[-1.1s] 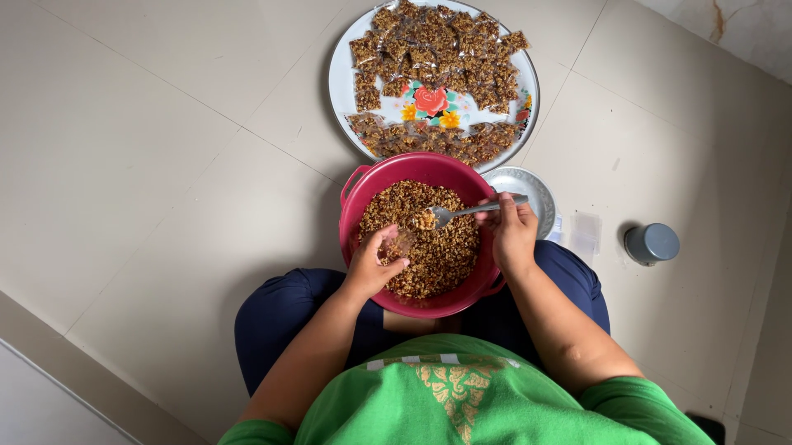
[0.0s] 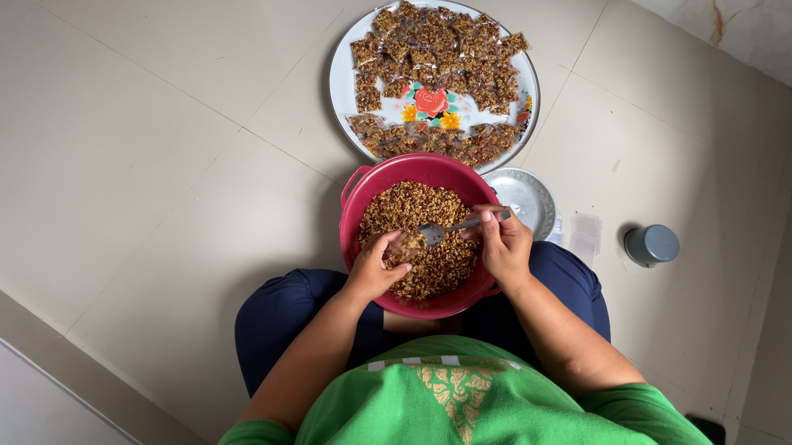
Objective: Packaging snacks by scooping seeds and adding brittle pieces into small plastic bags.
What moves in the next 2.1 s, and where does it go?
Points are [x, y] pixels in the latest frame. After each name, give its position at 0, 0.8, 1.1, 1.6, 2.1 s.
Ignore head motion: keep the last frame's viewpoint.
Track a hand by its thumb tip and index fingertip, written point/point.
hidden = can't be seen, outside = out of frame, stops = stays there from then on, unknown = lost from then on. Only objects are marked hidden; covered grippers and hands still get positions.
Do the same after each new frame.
metal spoon: [463, 225] [460, 216] [448, 232] [443, 238] [471, 210]
left hand: [408, 265]/[399, 233] [407, 265]/[404, 245] [404, 263]/[402, 246] [405, 258]/[400, 240] [412, 264]/[410, 246]
right hand: [488, 213]/[477, 211] [490, 200]/[479, 203] [455, 215]/[450, 224] [457, 218]/[450, 226] [513, 194]/[499, 198]

